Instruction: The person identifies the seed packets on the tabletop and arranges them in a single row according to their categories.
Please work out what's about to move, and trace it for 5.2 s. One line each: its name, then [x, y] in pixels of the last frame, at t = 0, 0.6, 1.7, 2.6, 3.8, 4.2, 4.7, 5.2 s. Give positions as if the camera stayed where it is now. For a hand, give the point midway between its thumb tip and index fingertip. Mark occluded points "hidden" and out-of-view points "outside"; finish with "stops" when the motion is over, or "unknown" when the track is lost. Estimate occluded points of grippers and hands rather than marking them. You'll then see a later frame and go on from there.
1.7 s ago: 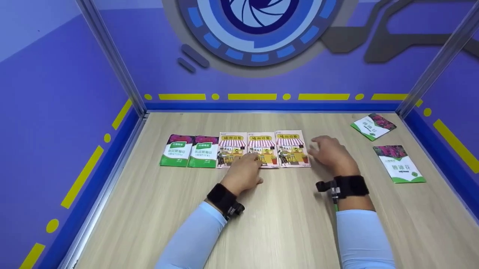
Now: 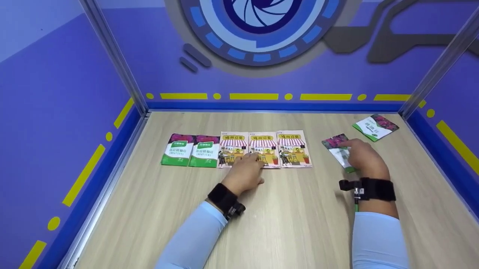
white and green flower seed packet: [341, 151] [336, 150] [321, 150] stops
white and green flower seed packet: [376, 127] [376, 127] [376, 127] [376, 127] [369, 137] [363, 142] [355, 149] hidden
left hand: [267, 175] [269, 175] [274, 179] [279, 183] [284, 191] stops
right hand: [351, 156] [338, 155] [323, 155] [334, 145] [362, 151] [358, 153] [353, 153] unknown

